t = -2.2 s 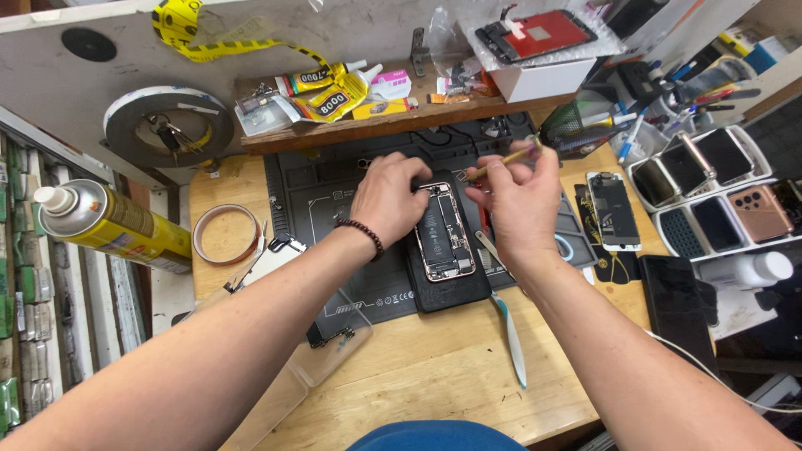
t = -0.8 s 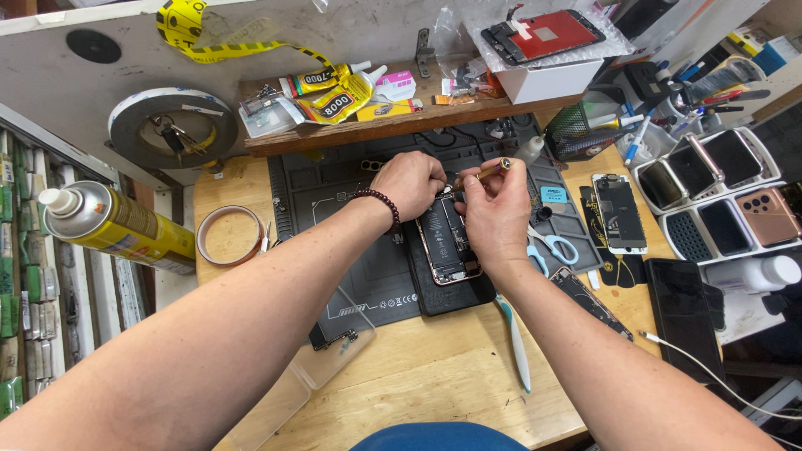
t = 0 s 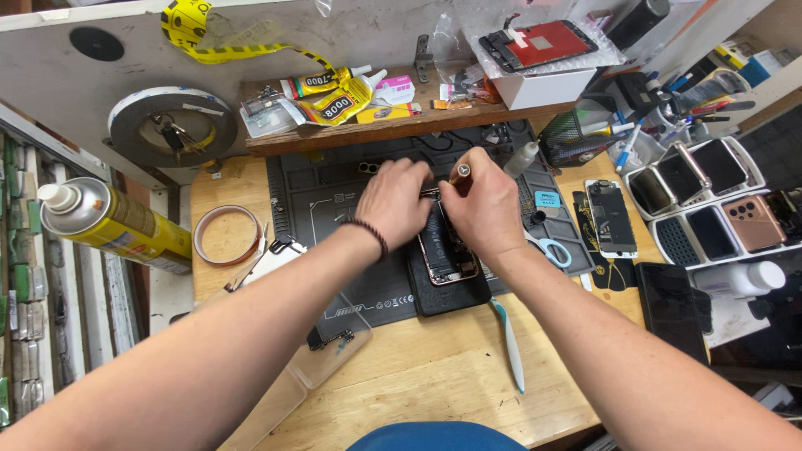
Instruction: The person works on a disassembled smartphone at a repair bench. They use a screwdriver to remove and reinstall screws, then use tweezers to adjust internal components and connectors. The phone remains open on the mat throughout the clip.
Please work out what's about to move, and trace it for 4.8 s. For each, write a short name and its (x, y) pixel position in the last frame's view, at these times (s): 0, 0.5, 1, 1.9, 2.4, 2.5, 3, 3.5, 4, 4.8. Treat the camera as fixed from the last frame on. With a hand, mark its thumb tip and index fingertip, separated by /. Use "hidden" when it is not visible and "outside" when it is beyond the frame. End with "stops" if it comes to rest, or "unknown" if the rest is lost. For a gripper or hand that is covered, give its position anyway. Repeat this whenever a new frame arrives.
gold precision screwdriver: (461, 179) hidden hidden (458, 156) (496, 188) (493, 196) (479, 210) (501, 185) (486, 177) (482, 177)
left hand: (426, 200)/(428, 179) (445, 253)/(436, 207) (447, 252)/(436, 210) (447, 251)/(435, 209) (445, 249)/(417, 182) (440, 237)/(401, 199) (438, 224)/(413, 216) (439, 200)/(431, 199) stops
right hand: (445, 183)/(464, 168) (449, 174)/(447, 161) (436, 177)/(447, 159) (451, 170)/(457, 142) (495, 186)/(518, 164) (496, 179)/(498, 179) (482, 194)/(474, 200) (482, 183)/(487, 180) (460, 178)/(470, 175) (455, 179)/(465, 177)

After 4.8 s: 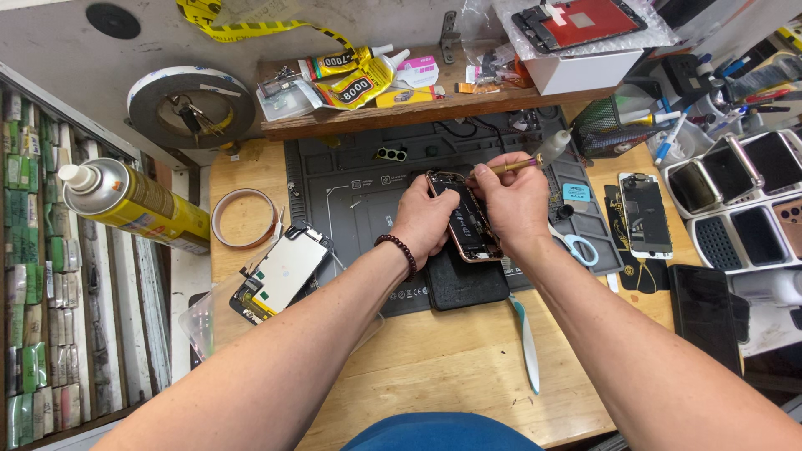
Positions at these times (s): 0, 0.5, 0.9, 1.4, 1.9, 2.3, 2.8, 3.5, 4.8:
gold precision screwdriver: (506, 167) (507, 169) (514, 166) (500, 156) (488, 156) (483, 160) (473, 162) (481, 160) (510, 196)
left hand: (455, 194)/(452, 189) (453, 193)/(451, 191) (452, 195)/(450, 190) (455, 213)/(423, 193) (456, 216)/(424, 191) (457, 215)/(425, 190) (456, 216)/(425, 190) (457, 215)/(425, 188) (448, 223)/(411, 195)
right hand: (477, 168)/(488, 166) (479, 168)/(489, 166) (486, 165)/(498, 163) (469, 169)/(471, 169) (460, 180)/(467, 175) (460, 179)/(470, 172) (460, 181)/(471, 171) (467, 177)/(467, 174) (494, 208)/(490, 212)

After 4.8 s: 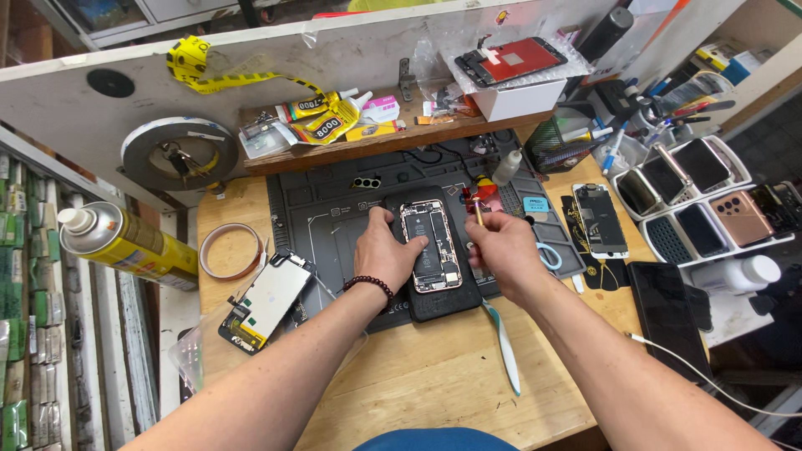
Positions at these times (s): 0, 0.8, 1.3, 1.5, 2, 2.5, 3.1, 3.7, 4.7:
gold precision screwdriver: (479, 213) (465, 202) (421, 213) (399, 223) (393, 208) (368, 191) (374, 195) (414, 188) (414, 193)
left hand: (424, 242)/(388, 219) (408, 231)/(381, 216) (395, 248)/(397, 253) (368, 258)/(371, 262) (293, 223)/(297, 219) (293, 238)/(300, 238) (325, 238)/(322, 235) (379, 224)/(371, 225) (378, 230)/(371, 232)
right hand: (465, 225)/(463, 229) (453, 207)/(449, 212) (425, 199)/(417, 204) (398, 211)/(396, 214) (388, 206)/(404, 182) (362, 190)/(370, 175) (373, 187)/(385, 165) (418, 181)/(430, 144) (415, 185)/(426, 152)

